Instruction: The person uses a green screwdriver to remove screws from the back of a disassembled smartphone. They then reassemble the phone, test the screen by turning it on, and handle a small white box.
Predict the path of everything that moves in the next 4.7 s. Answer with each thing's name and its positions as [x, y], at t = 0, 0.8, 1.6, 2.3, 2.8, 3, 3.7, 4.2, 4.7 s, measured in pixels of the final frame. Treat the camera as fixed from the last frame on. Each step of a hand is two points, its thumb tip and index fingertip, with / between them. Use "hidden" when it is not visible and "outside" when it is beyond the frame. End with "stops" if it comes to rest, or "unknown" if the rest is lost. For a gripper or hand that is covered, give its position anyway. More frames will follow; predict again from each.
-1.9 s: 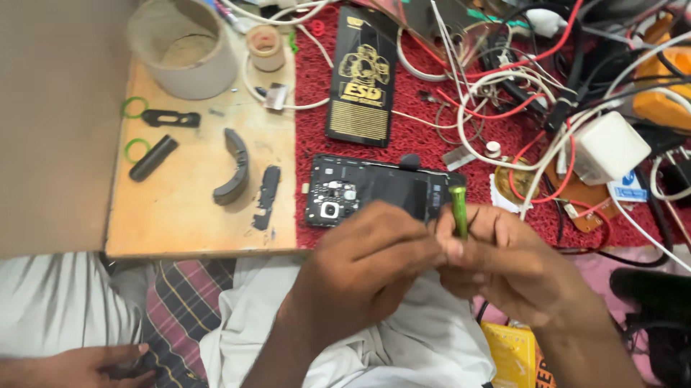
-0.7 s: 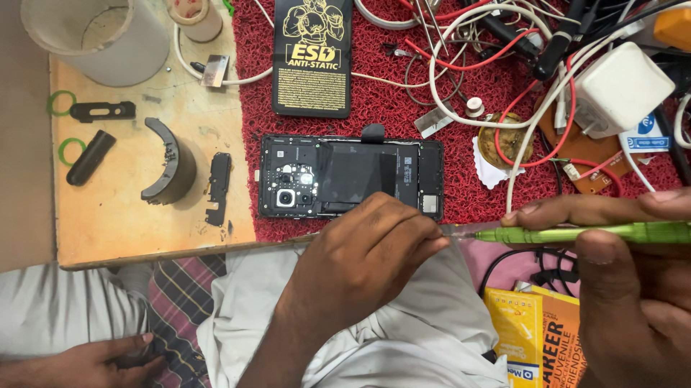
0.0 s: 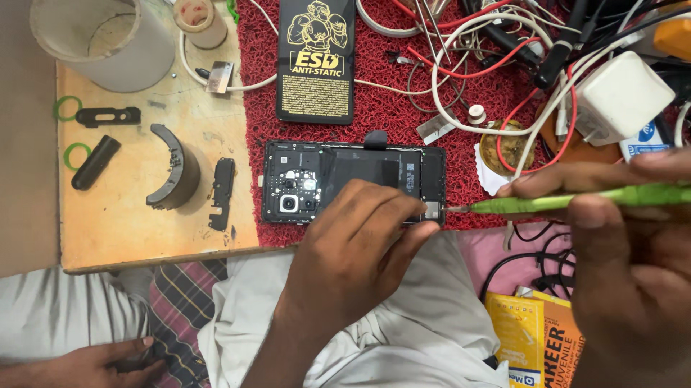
green precision screwdriver: [572, 200] [533, 174] [530, 198] [525, 204] [522, 206] [524, 208] [528, 207] [530, 207] [540, 202]
tiny screw: [445, 209] [445, 188] [445, 188] [442, 188] stops
left hand: [431, 226]/[414, 204] [441, 224]/[420, 196] [441, 220]/[420, 195] [442, 219]/[421, 194] [437, 219]/[433, 188] [438, 217]/[432, 189] [440, 219]/[425, 197] stops
right hand: [597, 196]/[610, 163] [527, 171]/[577, 150] [524, 195]/[573, 200] [516, 202]/[567, 208] [514, 203]/[563, 213] [514, 205]/[566, 213] [518, 207]/[571, 213] [516, 202]/[575, 210] [516, 202]/[565, 198]

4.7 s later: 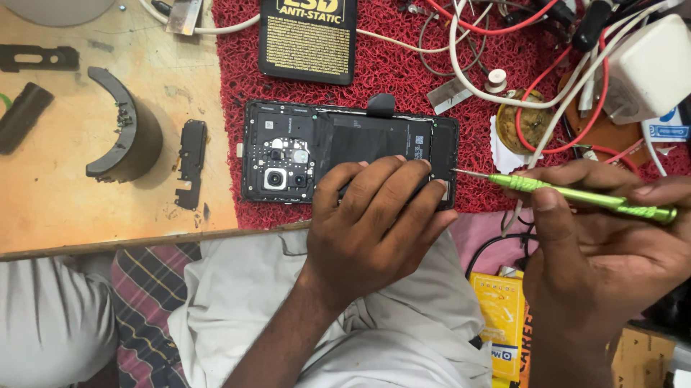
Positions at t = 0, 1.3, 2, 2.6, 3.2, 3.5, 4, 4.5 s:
green precision screwdriver: [572, 195] [579, 188] [534, 176] [511, 181] [550, 144] [544, 124] [474, 197] [306, 194]
tiny screw: [453, 169] [454, 172] [445, 177] [436, 181] hidden hidden hidden hidden
left hand: [453, 212]/[438, 186] [446, 214]/[436, 185] [448, 216]/[435, 187] [442, 213]/[435, 179] [458, 218]/[441, 187] [357, 259]/[325, 227] [131, 201]/[37, 160] [133, 197]/outside
right hand: [543, 193]/[604, 192] [535, 200]/[610, 182] [490, 185]/[543, 167] [465, 183]/[519, 153] [531, 159]/[527, 143] [543, 138]/[536, 126] [489, 187]/[477, 141] [283, 209]/[276, 173]

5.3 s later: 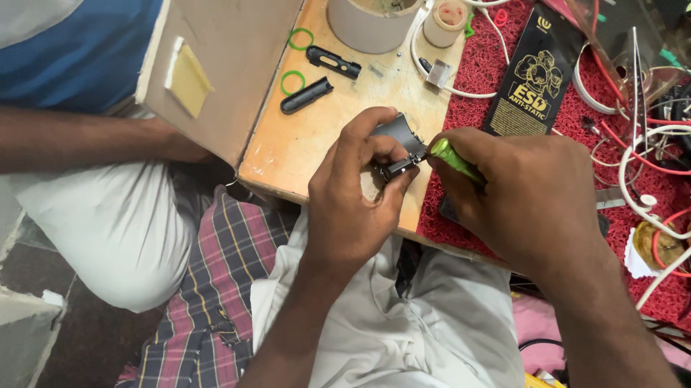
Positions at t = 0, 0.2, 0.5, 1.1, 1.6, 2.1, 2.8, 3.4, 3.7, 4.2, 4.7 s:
green precision screwdriver: [456, 162] [446, 167] [440, 176] [453, 210] [672, 362] [657, 364] outside outside outside outside outside
curved black magnet holding screws: [397, 145] [397, 145] [394, 143] [405, 141] [430, 139] stops
tiny screw: hidden hidden hidden hidden hidden hidden [619, 301] [629, 317] [634, 316] [631, 313] [621, 289]
left hand: [407, 171]/[388, 112] [409, 169]/[386, 111] [412, 170]/[378, 109] [415, 167]/[401, 123] [639, 347]/[680, 328] [634, 347]/[655, 335] [612, 306]/[614, 302] [617, 319]/[620, 315] [619, 319]/[622, 314] [620, 316]/[622, 300] [615, 295]/[607, 257]
right hand: [441, 169]/[456, 162] [436, 176]/[443, 148] [424, 182]/[414, 160] [449, 210]/[458, 186] [636, 374]/[626, 360] [616, 362]/[605, 360] outside outside outside outside outside

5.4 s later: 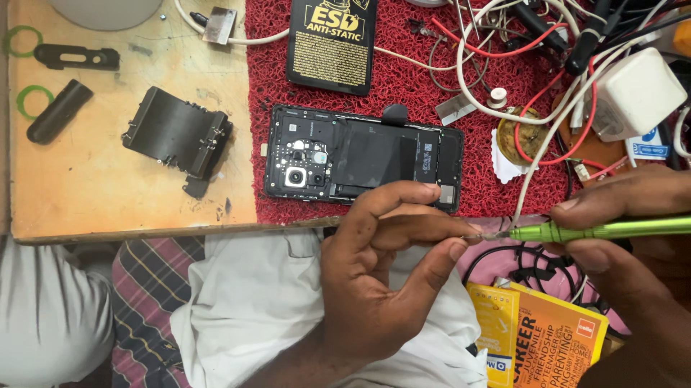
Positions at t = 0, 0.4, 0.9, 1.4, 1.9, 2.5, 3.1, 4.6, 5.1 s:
green precision screwdriver: [599, 231] [604, 253] [599, 235] [613, 119] [589, 138] [572, 141] [555, 144] [534, 159] [539, 154]
tiny screw: [466, 237] [478, 247] [473, 245] [470, 202] [466, 161] [464, 162] [461, 161] [458, 164] hidden
left hand: [456, 249]/[427, 197] [465, 255]/[439, 206] [469, 257]/[444, 194] [459, 242]/[465, 221] [449, 221]/[457, 190] unknown
right hand: [574, 242]/[571, 211] [560, 266]/[572, 237] [574, 249]/[570, 216] [578, 138]/[594, 104] [533, 158]/[559, 114] [522, 158]/[588, 97] [503, 164]/[576, 113] [494, 168]/[535, 152] [511, 170]/[542, 140]

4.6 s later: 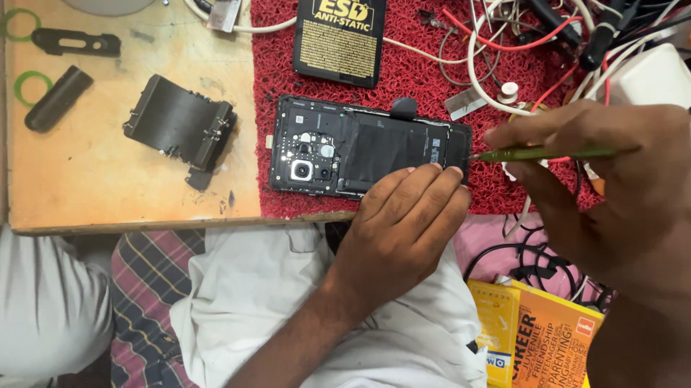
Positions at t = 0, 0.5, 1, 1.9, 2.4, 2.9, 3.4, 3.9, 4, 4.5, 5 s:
green precision screwdriver: [545, 153] [549, 148] [531, 137] [545, 195] [528, 203] [517, 212] [523, 207] [562, 190] [583, 194] [590, 198] [575, 199]
tiny screw: hidden hidden hidden hidden hidden hidden hidden [346, 191] [399, 209] [434, 207] [430, 212]
left hand: [448, 219]/[460, 189] [454, 218]/[464, 194] [438, 257]/[445, 224] [144, 191]/[101, 154] [131, 184]/[89, 153] [121, 180]/[95, 160] [117, 184]/[85, 174] [337, 198]/[307, 194] [389, 209]/[362, 182] [422, 214]/[395, 176] [423, 219]/[400, 177]
right hand: [505, 163]/[548, 146] [521, 165]/[553, 134] [527, 141]/[521, 140] [526, 182]/[524, 201] [536, 170]/[526, 173] [522, 181]/[529, 147] [525, 178]/[523, 171] [535, 194]/[511, 180] [546, 203]/[535, 178] [539, 206]/[545, 177] [536, 209]/[535, 182]

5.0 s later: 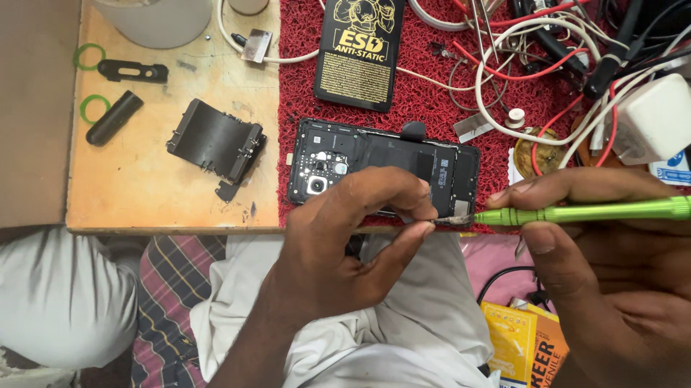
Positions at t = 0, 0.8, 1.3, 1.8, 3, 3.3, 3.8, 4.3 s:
green precision screwdriver: [572, 213] [576, 214] [593, 192] [587, 120] [569, 124] [563, 123] [557, 125] [541, 128]
tiny screw: [434, 221] [437, 221] [464, 205] [482, 151] [475, 147] [473, 147] stops
left hand: [429, 228]/[406, 188] [431, 226]/[415, 188] [441, 221]/[426, 169] [468, 231]/[467, 176] unknown
right hand: [535, 222]/[535, 197] [527, 220]/[535, 203] [557, 186]/[562, 170] [541, 143]/[627, 73] [526, 148]/[594, 78] [519, 145]/[585, 78] [505, 144]/[579, 98] [490, 135]/[563, 96]

